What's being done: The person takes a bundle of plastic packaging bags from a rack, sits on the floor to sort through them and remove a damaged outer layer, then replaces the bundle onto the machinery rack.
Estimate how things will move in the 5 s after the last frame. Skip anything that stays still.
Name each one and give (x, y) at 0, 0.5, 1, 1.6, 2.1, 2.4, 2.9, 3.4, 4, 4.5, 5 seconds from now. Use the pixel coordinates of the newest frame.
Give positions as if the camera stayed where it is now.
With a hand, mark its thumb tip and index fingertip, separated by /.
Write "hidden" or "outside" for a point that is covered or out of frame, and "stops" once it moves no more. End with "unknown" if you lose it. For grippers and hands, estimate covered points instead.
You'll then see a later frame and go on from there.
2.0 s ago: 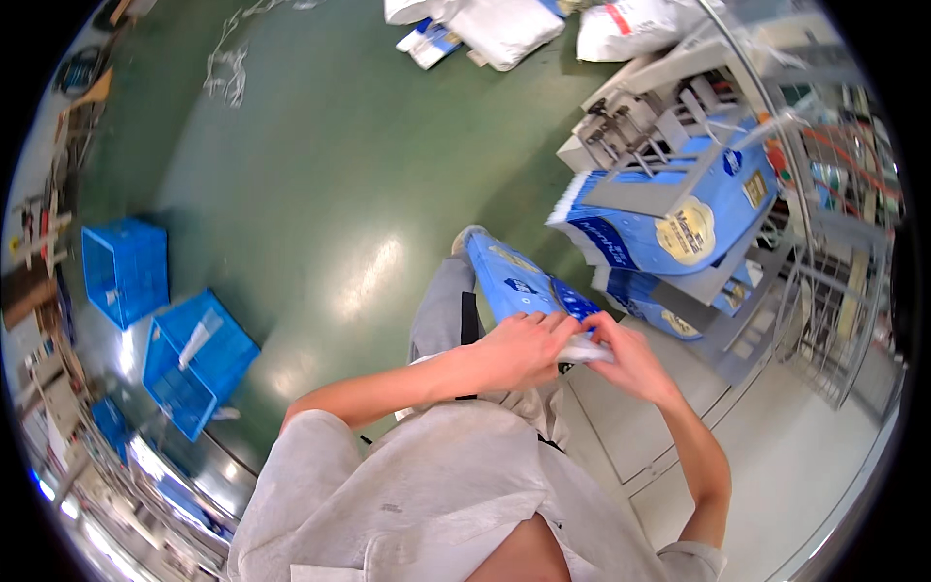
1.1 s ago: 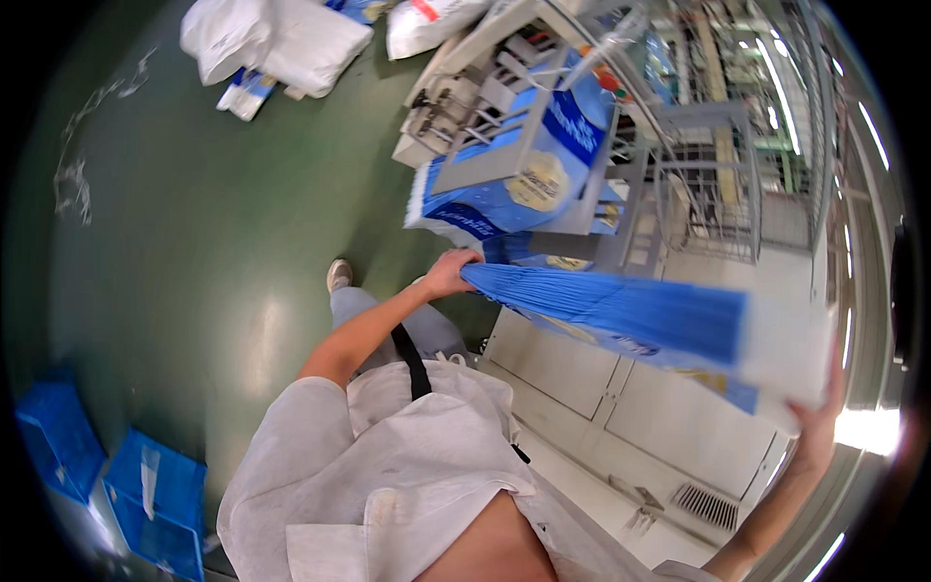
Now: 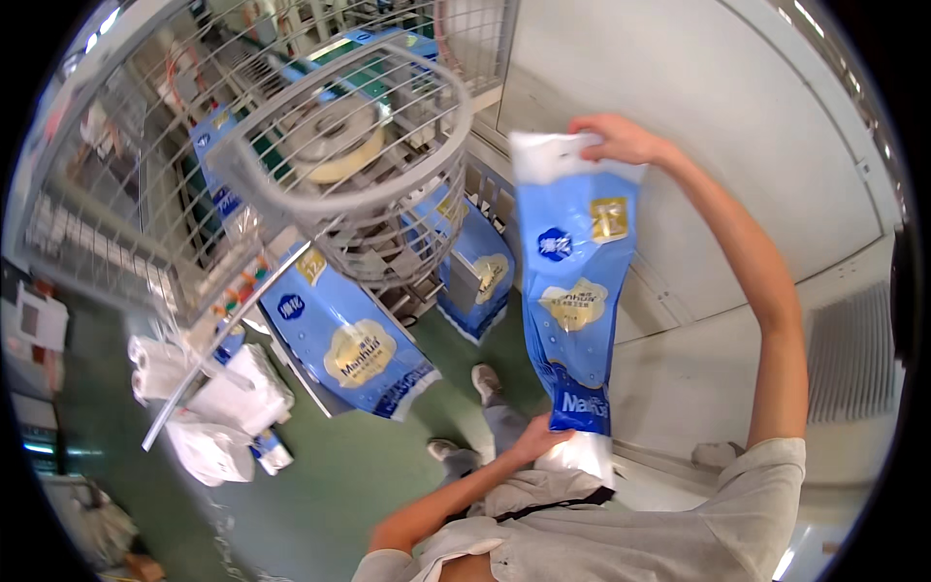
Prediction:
long stack of blue Manhua packaging bags: (575, 298) (527, 272) (516, 260) (518, 265) (514, 259) (517, 261) (514, 263) (515, 266) (519, 284) (519, 270) (513, 275)
left hand: (573, 433)/(575, 422) (576, 359)/(570, 356) (581, 347)/(574, 343) (577, 361)/(569, 358) (575, 377)/(564, 370) (575, 382)/(566, 373) (575, 379)/(565, 373) (575, 377)/(567, 373) (570, 374)/(561, 364) (571, 350)/(563, 342) (579, 364)/(574, 362)
right hand: (591, 155)/(579, 138) (450, 178)/(442, 168) (422, 171)/(412, 158) (419, 168)/(408, 150) (430, 168)/(419, 160) (421, 165)/(408, 153) (411, 157)/(399, 148) (414, 157)/(403, 149) (493, 220)/(490, 212) (592, 300)/(582, 317) (596, 317)/(584, 325)

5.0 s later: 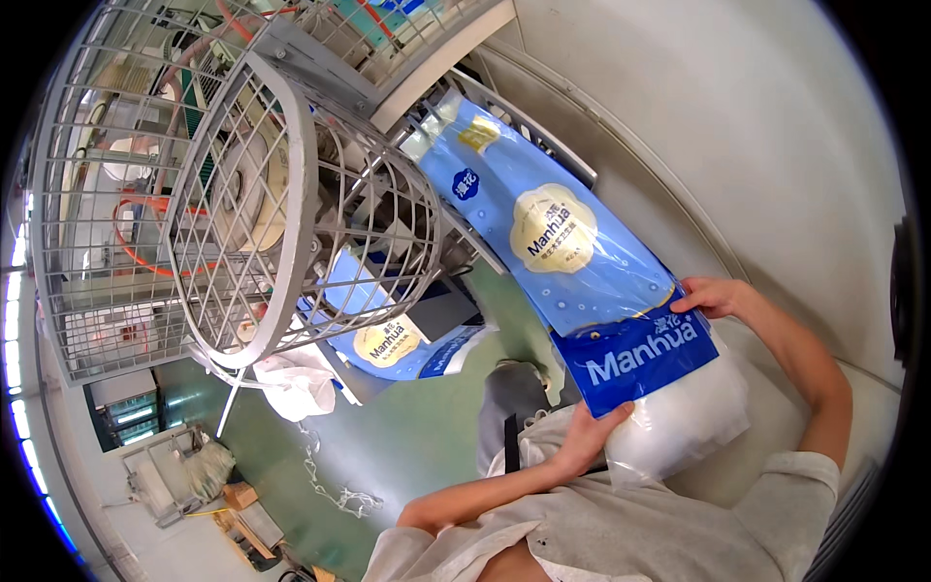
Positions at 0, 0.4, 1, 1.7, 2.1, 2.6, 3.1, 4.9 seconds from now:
long stack of blue Manhua packaging bags: (560, 240) (554, 248) (509, 203) (497, 203) (520, 198) (534, 230) (534, 230) hidden
creased bundle of blue and white packaging bags: hidden hidden hidden hidden hidden (342, 394) (342, 394) (383, 416)
left hand: (629, 402)/(627, 387) (625, 390)/(618, 382) (486, 425)/(488, 421) (460, 449)/(465, 446) (473, 477)/(475, 473) (506, 502)/(509, 501) (487, 507)/(495, 511) (399, 419)/(403, 413)
right hand: (671, 309)/(656, 306) (662, 324)/(659, 322) (435, 178)/(429, 152) (469, 154)/(463, 134) (447, 193)/(434, 171) (577, 386)/(581, 384) (466, 484)/(464, 481) (404, 414)/(408, 409)

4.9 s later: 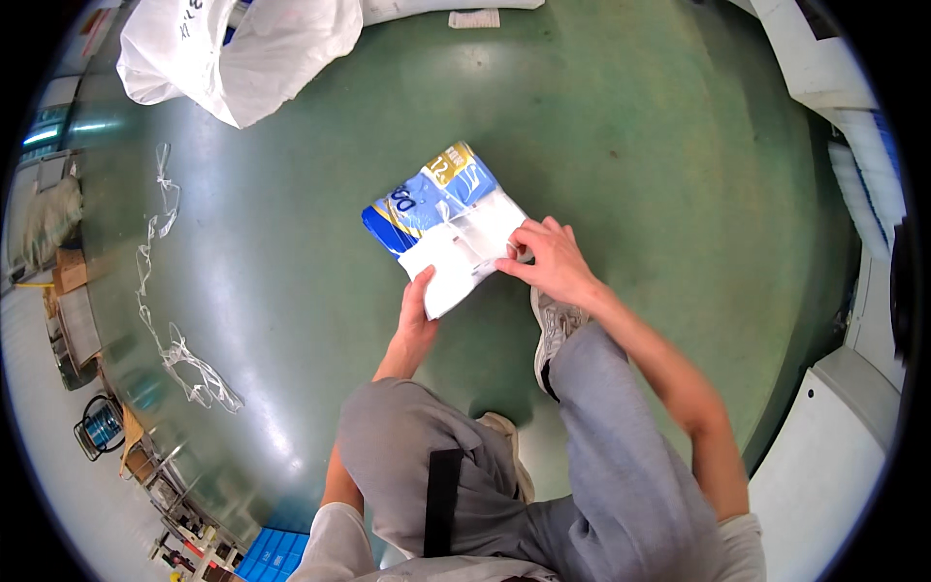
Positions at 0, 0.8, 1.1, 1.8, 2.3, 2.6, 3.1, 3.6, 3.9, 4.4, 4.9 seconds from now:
creased bundle of blue and white packaging bags: (445, 227) (446, 243) (454, 238) (458, 264) (436, 267) (406, 286) (416, 262) (430, 252) (461, 232) (401, 258) (407, 262)
white plastic tie strap: (454, 215) (467, 214) (464, 206) (520, 203) (433, 197) (384, 211) (200, 328) (236, 338) stops
left hand: (431, 267)/(438, 257) (422, 282)/(435, 271) (426, 277)/(445, 265) (423, 302)/(431, 295) (401, 288)/(361, 245) (387, 206)/(384, 191) (210, 329)/(209, 336) (378, 247)/(361, 240) (430, 288)/(418, 279) (326, 305)/(319, 289) (323, 319)/(316, 306)
right hand: (504, 263)/(521, 258) (525, 278)/(540, 264) (518, 262)/(534, 246) (547, 160)/(537, 154) (425, 160)/(428, 171) (414, 244)/(410, 200) (495, 253)/(497, 257) (474, 263)/(471, 263) (495, 205)/(509, 181) (371, 362)/(345, 333) (515, 230)/(520, 214)

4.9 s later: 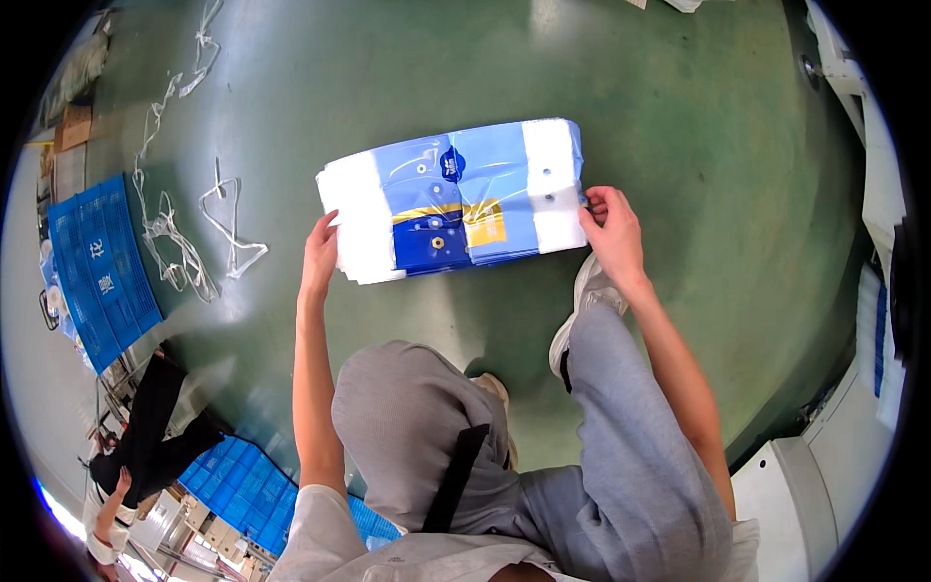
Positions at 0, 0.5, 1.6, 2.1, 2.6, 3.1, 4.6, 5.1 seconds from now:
creased bundle of blue and white packaging bags: (455, 199) (450, 201) (445, 205) (442, 208) (442, 209) (467, 210) (437, 208) (446, 194)
left hand: (338, 233)/(331, 215) (351, 232)/(330, 209) (471, 273)/(485, 248) (361, 239)/(346, 234) (356, 245)/(344, 226) (468, 269)/(462, 258) (554, 215)/(517, 154) (553, 220)/(522, 145)
right hand: (583, 209)/(592, 195) (554, 206)/(566, 193) (483, 248)/(502, 196) (528, 216)/(521, 176) (512, 229)/(506, 187) (491, 246)/(490, 196) (566, 204)/(566, 173) (578, 192)/(566, 171)

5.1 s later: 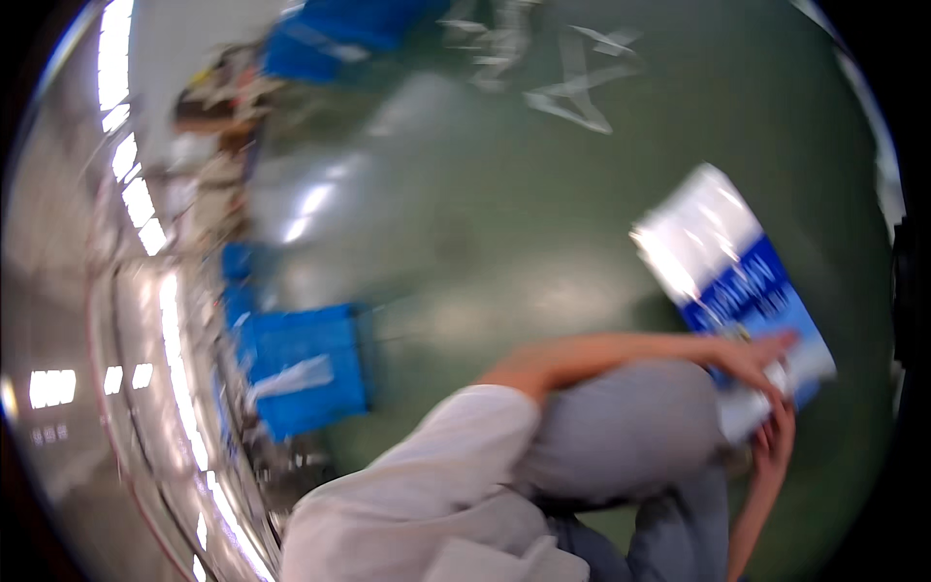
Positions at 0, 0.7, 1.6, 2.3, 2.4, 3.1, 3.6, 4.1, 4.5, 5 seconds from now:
creased bundle of blue and white packaging bags: (739, 298) (754, 331) (764, 373) (784, 368) (812, 380) (378, 90) (794, 431) hidden hidden (647, 156)
left hand: (769, 403)/(790, 338) (723, 385)/(755, 318) (676, 309)/(700, 276) (532, 309)/(510, 271) (532, 322)/(494, 287) (543, 350)/(501, 313) (537, 351)/(496, 314) (536, 362)/(496, 324) (528, 365)/(488, 327) (529, 369)/(498, 337)
right hand: (776, 399)/(779, 377) (748, 410)/(739, 373) (786, 505)/(787, 449) unknown

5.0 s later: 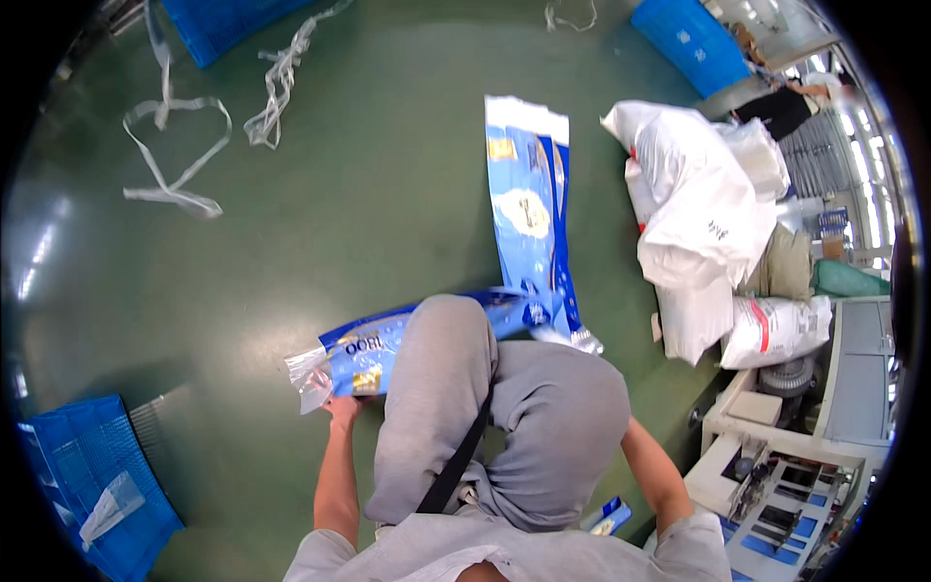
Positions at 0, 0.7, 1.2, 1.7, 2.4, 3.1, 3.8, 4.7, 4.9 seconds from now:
creased bundle of blue and white packaging bags: (529, 226) (678, 407) (690, 367) (784, 230) (687, 530) (570, 191) (641, 407) (779, 275) (778, 253)
left hand: (370, 399)/(331, 370) (348, 387)/(326, 355) (346, 369)/(324, 349) (359, 381)/(325, 351) (375, 398)/(329, 362) (373, 400)/(325, 365) (364, 388)/(327, 357) stops
right hand: (556, 374)/(555, 361) (792, 454)/(747, 479) (804, 290)/(769, 293) unknown

